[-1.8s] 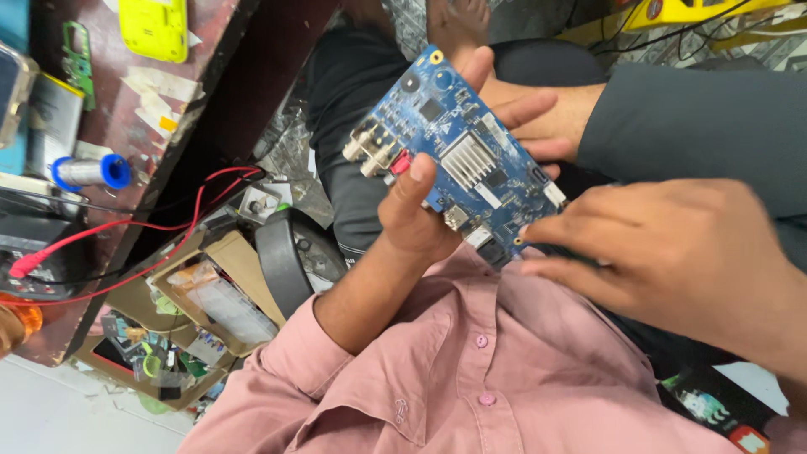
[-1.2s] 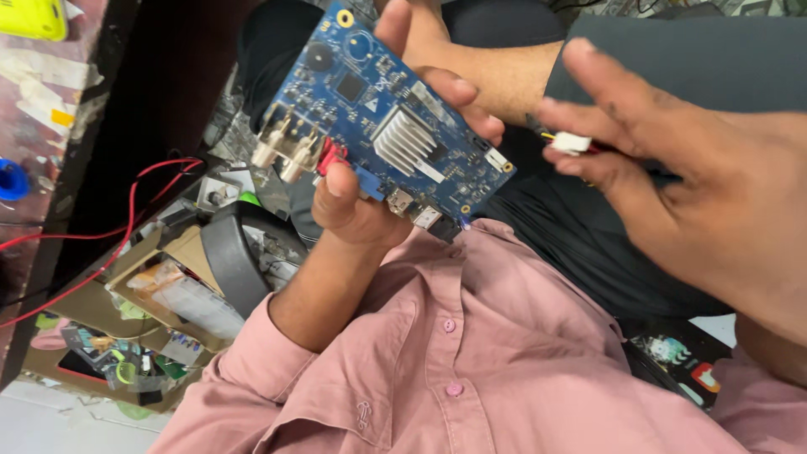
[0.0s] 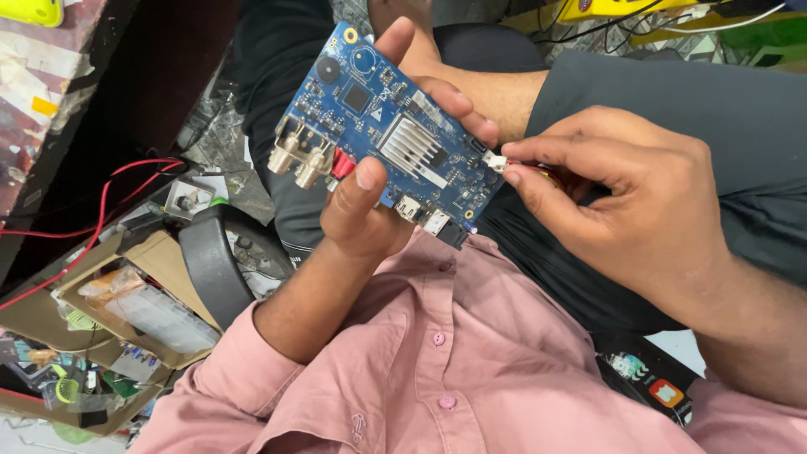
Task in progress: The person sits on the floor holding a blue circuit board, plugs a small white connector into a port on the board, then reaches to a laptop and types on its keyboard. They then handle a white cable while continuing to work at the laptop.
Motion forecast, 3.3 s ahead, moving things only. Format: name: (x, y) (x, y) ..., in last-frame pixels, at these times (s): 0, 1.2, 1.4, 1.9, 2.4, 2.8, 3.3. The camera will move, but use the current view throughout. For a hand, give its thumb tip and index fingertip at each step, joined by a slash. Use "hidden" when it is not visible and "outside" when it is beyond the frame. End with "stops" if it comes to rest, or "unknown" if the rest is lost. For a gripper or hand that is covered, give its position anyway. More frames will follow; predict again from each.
blue circuit board: (393, 132) (365, 167) (371, 169) (385, 149) (381, 145) (397, 144) (411, 139)
multicolored wire cable with white connector: (507, 164) (454, 172) (452, 172) (498, 207) (450, 168) (466, 170) (479, 166)
left hand: (369, 167)/(395, 38) (373, 217)/(389, 102) (381, 228)/(386, 118) (310, 103)/(404, 74) (368, 89)/(393, 88) (383, 81)/(400, 81) (392, 76)/(417, 66)
right hand: (517, 173)/(518, 148) (464, 186)/(475, 172) (463, 188)/(467, 174) (470, 221)/(486, 179) (482, 213)/(492, 140) (491, 209)/(496, 117) (486, 205)/(491, 124)

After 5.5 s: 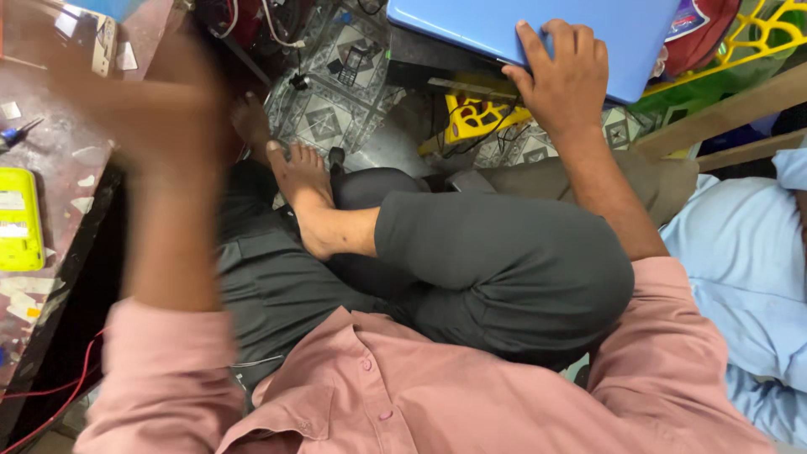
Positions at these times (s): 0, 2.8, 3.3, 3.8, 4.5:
laptop with blue lid: (536, 35) (518, 16) stops
left hand: (161, 23)/outside (362, 262)/(338, 200) (350, 259)/(345, 201) (377, 262)/(399, 210) (377, 268)/(414, 224)

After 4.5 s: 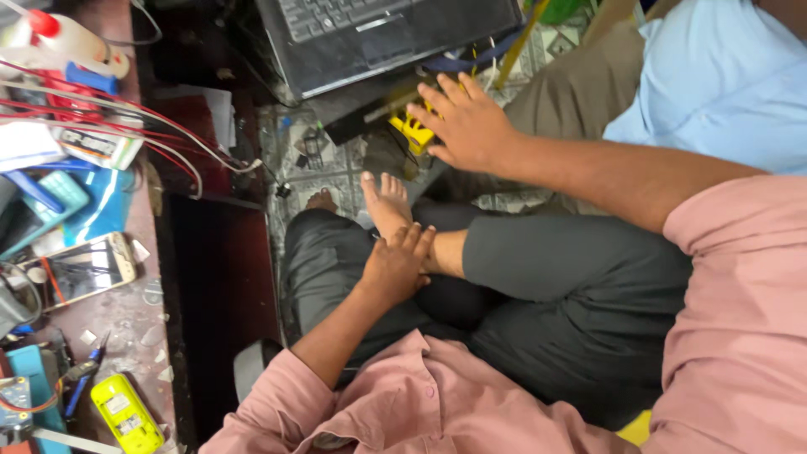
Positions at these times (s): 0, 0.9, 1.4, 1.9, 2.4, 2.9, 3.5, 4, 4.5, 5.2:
left hand: (426, 283)/(430, 227) (300, 324)/(257, 309) (263, 344)/(238, 350) (253, 332)/(240, 333) (242, 352)/(238, 341) (248, 359)/(236, 349) (322, 248)/(288, 215) (360, 223)/(346, 210) (368, 226)/(357, 210) (381, 224)/(370, 209)
right hand: (435, 155)/(414, 107) (423, 138)/(395, 80) (407, 157)/(395, 87) unknown

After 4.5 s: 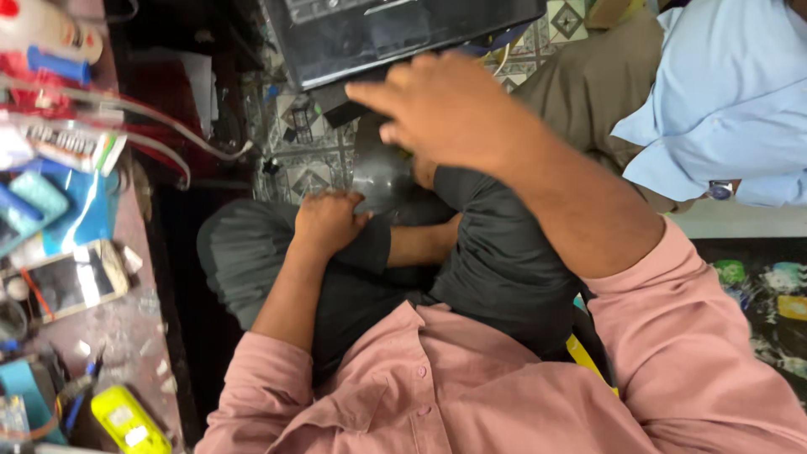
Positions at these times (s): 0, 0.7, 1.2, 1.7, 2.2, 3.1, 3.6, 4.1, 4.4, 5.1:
left hand: (369, 217)/(357, 200) (382, 214)/(369, 198) (399, 204)/(389, 207) (434, 84)/(457, 93) (524, 139)/(551, 53) (505, 203)/(533, 129) (448, 171)/(450, 87) (449, 150)/(459, 88) (471, 154)/(482, 91) (484, 111)/(486, 51)
right hand: (387, 149)/(355, 104) (435, 198)/(418, 162) (469, 186)/(447, 161) (431, 132)/(427, 61) (545, 115)/(492, 37) (460, 120)/(477, 150) (383, 144)/(378, 111) (397, 134)/(387, 106) (423, 137)/(409, 105) (434, 79)/(419, 84)

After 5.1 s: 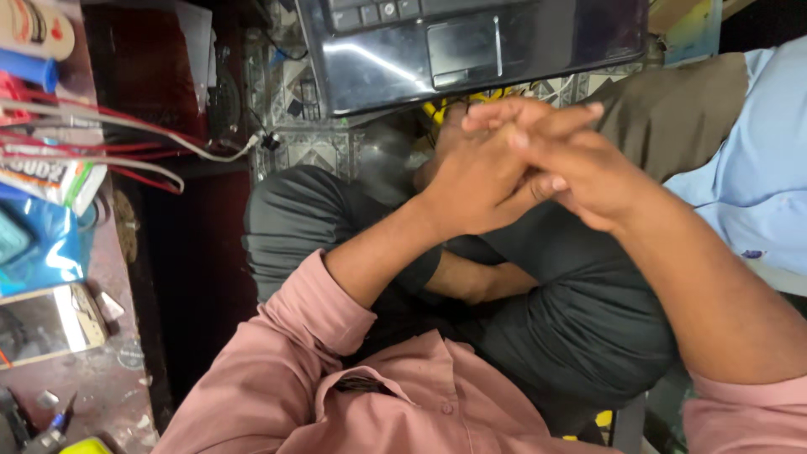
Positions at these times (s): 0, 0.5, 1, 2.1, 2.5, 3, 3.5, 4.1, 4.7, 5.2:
left hand: (557, 184)/(580, 119) (461, 175)/(459, 111) (477, 180)/(480, 121) (518, 179)/(523, 126) (531, 174)/(537, 125) (533, 172)/(540, 118) (456, 120)/(472, 94) (447, 116)/(470, 90) stops
right hand: (511, 147)/(485, 137) (397, 136)/(375, 131) (423, 138)/(397, 134) (463, 143)/(436, 137) (478, 146)/(450, 136) (477, 149)/(457, 142) (502, 171)/(500, 117) (510, 175)/(502, 125) stops

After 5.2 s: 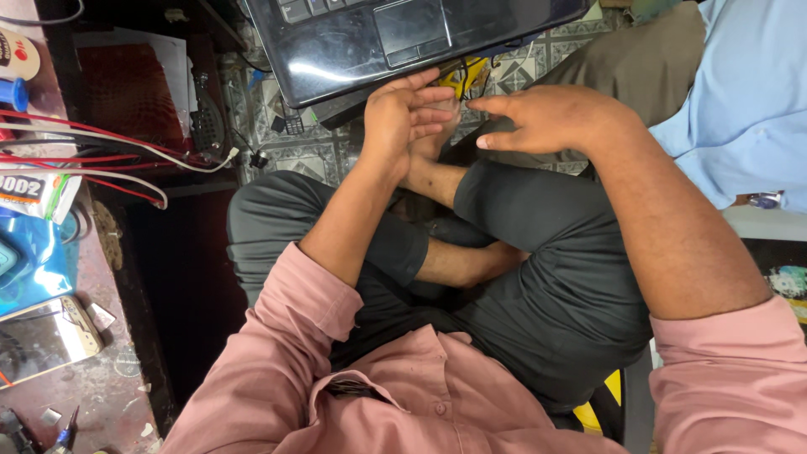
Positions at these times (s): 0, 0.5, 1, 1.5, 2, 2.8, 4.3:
left hand: (417, 96)/(435, 72) (420, 92)/(442, 75) (420, 90)/(441, 73) (419, 84)/(437, 79) (426, 85)/(442, 84) (371, 102)/(390, 96) (369, 39)/outside
right hand: (485, 149)/(472, 103) (484, 114)/(493, 63) (485, 98)/(504, 59) (459, 110)/(455, 77) (445, 109)/(437, 70) (401, 136)/(381, 103) (420, 61)/(412, 4)

